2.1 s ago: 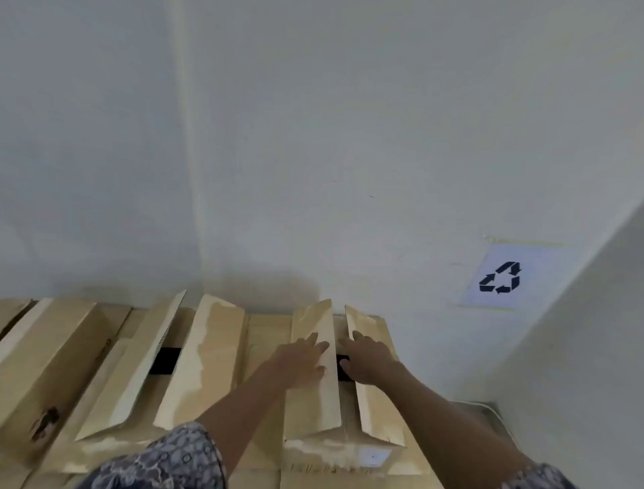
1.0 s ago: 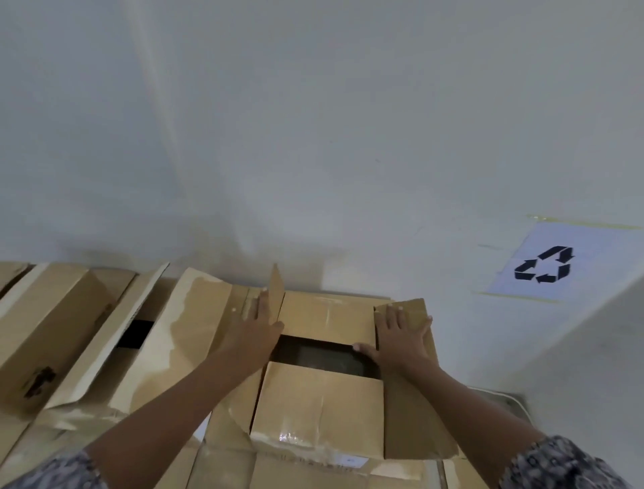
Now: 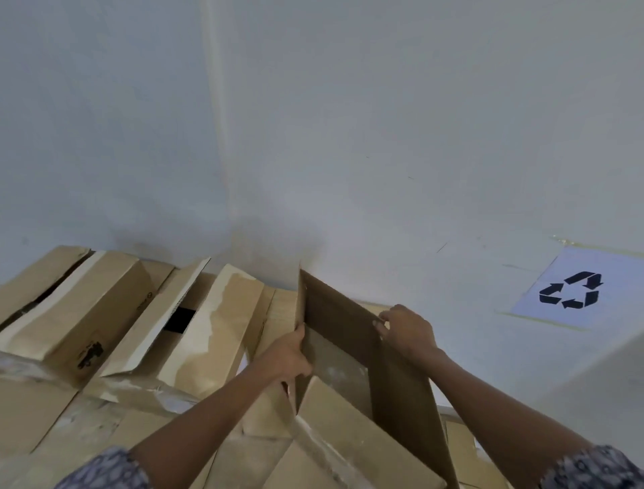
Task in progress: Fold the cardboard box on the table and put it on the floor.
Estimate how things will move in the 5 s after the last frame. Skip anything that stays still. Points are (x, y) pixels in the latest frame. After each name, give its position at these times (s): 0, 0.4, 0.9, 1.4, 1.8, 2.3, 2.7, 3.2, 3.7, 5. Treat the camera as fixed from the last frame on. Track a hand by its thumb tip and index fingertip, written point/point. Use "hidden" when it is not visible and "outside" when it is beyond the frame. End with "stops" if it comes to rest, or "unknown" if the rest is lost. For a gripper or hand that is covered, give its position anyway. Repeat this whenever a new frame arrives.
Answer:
brown cardboard box with small square white label: (357, 393) (349, 399) (345, 396) (345, 378) (349, 361) (364, 403) (362, 400) (366, 377) (361, 378) (367, 385)
left hand: (309, 373)/(300, 320) (342, 339)/(338, 313) (320, 314)/(344, 334) (301, 310)/(314, 325) (322, 324)/(328, 321) (335, 393)/(344, 378) (354, 407)/(353, 364) (357, 365)/(352, 354) (356, 371)/(351, 350) (350, 328)/(342, 309)
right hand: (376, 319)/(378, 323) (342, 329)/(342, 336) (326, 366)/(328, 322) (355, 295)/(327, 280) (424, 317)/(398, 303) (412, 391)/(412, 378) (368, 392)/(385, 370) (362, 344)/(368, 334) (375, 330)/(381, 314) (376, 375)/(383, 359)

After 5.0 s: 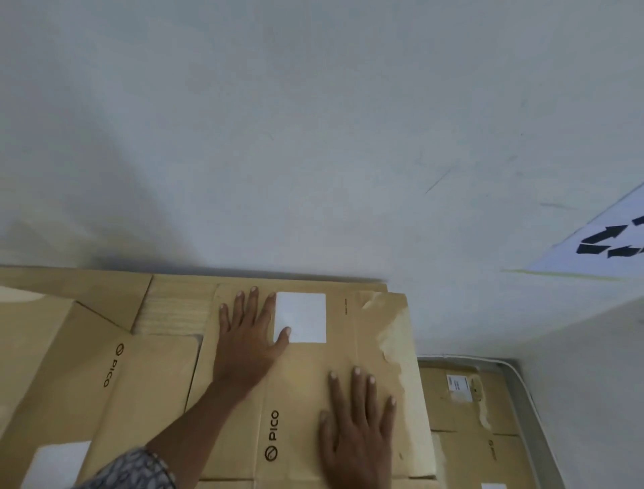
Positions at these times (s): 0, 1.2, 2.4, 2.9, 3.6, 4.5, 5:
brown cardboard box with small square white label: (312, 434) outside outside outside outside outside outside
left hand: (283, 331)/(269, 297) outside outside outside outside outside outside
right hand: (326, 415)/(337, 377) outside outside outside outside outside outside

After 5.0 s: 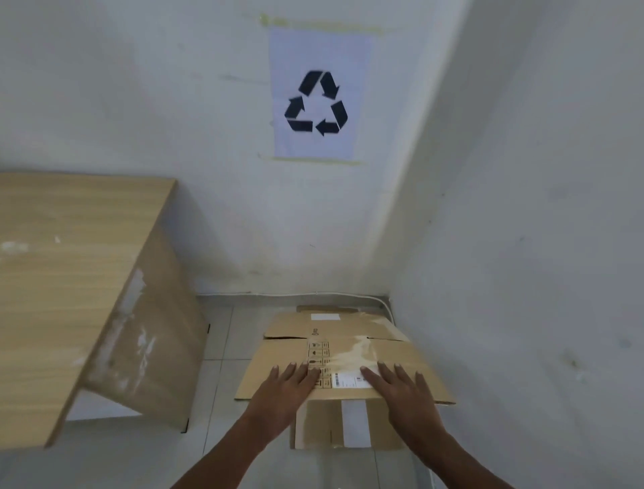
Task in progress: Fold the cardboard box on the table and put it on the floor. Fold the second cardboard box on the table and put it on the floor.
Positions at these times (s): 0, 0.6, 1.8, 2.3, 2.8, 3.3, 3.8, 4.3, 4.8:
brown cardboard box with small square white label: (340, 350) (342, 394) (342, 383) (300, 319) stops
left hand: (273, 436)/(305, 385) (302, 451)/(318, 417) (318, 439)/(327, 408) (315, 424)/(324, 402) (305, 359)/(316, 332) (250, 292)/(265, 266) outside outside outside
right hand: (396, 399)/(366, 361) (384, 455)/(359, 411) (367, 434)/(352, 408) (353, 414)/(349, 400) (367, 353)/(358, 329) (358, 280)/(339, 248) (18, 264)/(18, 243) outside outside

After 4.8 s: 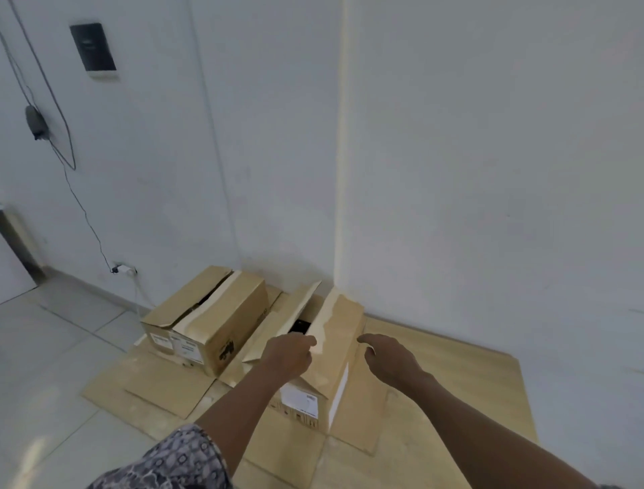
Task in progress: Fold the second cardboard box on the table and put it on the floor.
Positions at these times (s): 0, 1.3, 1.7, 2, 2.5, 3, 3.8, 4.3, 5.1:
brown cardboard box with long white label: (307, 358) (333, 363) (358, 376) (358, 381) (357, 380) (336, 393) (337, 394) (331, 353) (389, 416)
left hand: (305, 348)/(311, 343) (277, 313)/(285, 309) (298, 337)/(300, 333) (310, 353)/(316, 337) (306, 340)/(296, 348) (313, 318)/(316, 318) (311, 309)/(330, 329) (317, 304)/(323, 299) (357, 385)/(369, 380)
right hand: (372, 350)/(358, 338) (391, 334)/(391, 323) (417, 358)/(420, 346) (389, 354)/(398, 329) (407, 321)/(411, 328) (362, 329)/(368, 339) (314, 333)/(329, 307) (370, 291)/(374, 266) (440, 378)/(449, 361)

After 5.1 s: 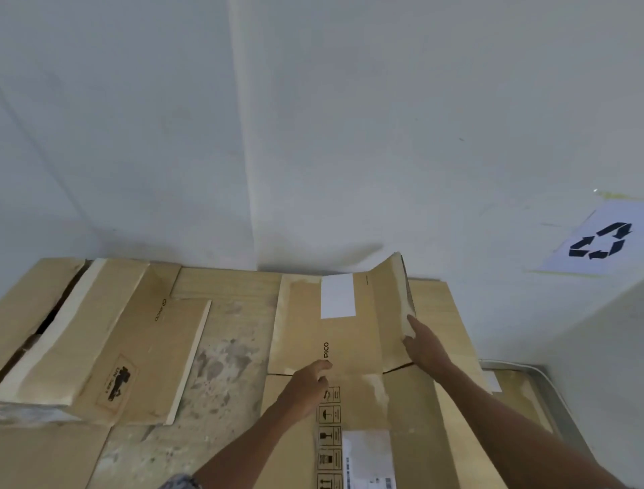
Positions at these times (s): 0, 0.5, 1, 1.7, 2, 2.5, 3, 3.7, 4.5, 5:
brown cardboard box with long white label: (347, 378) (347, 381) (347, 376) (345, 338) (345, 326) (344, 323) (344, 325) (345, 331) (349, 362) (349, 368)
left hand: (320, 376)/(331, 363) (330, 404)/(333, 366) (336, 396)/(343, 342) (346, 325)/(339, 289) (343, 325)/(338, 277) (344, 324)/(337, 274) (342, 295)/(329, 272) (331, 287)/(318, 270) (331, 348)/(328, 328) (338, 418)/(333, 387)
right hand: (406, 338)/(409, 315) (351, 394)/(360, 357) (348, 355)/(359, 332) (345, 306)/(354, 300) (339, 288)/(347, 272) (379, 281)/(391, 271) (368, 289)/(379, 277) (369, 309)/(384, 299) (359, 390)/(370, 370) (358, 427)/(372, 395)

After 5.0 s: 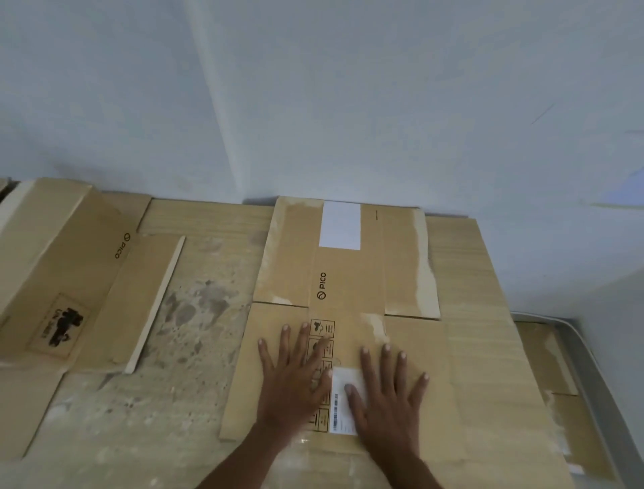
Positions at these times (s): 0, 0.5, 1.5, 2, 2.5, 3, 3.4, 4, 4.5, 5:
brown cardboard box with long white label: (344, 318) (345, 321) (351, 316) (358, 308) (501, 349) outside outside outside outside (576, 412)
left hand: (328, 375)/(324, 339) (311, 456)/(332, 374) (301, 407)/(325, 355) (302, 388)/(331, 340) (456, 438)/(476, 385) outside outside outside (622, 453)/outside (547, 444)/(564, 426)
right hand: (352, 385)/(372, 350) (347, 400)/(365, 363) (359, 446)/(372, 368) (420, 396)/(394, 339) (599, 432)/(541, 381) outside outside outside outside (622, 452)/(597, 429)

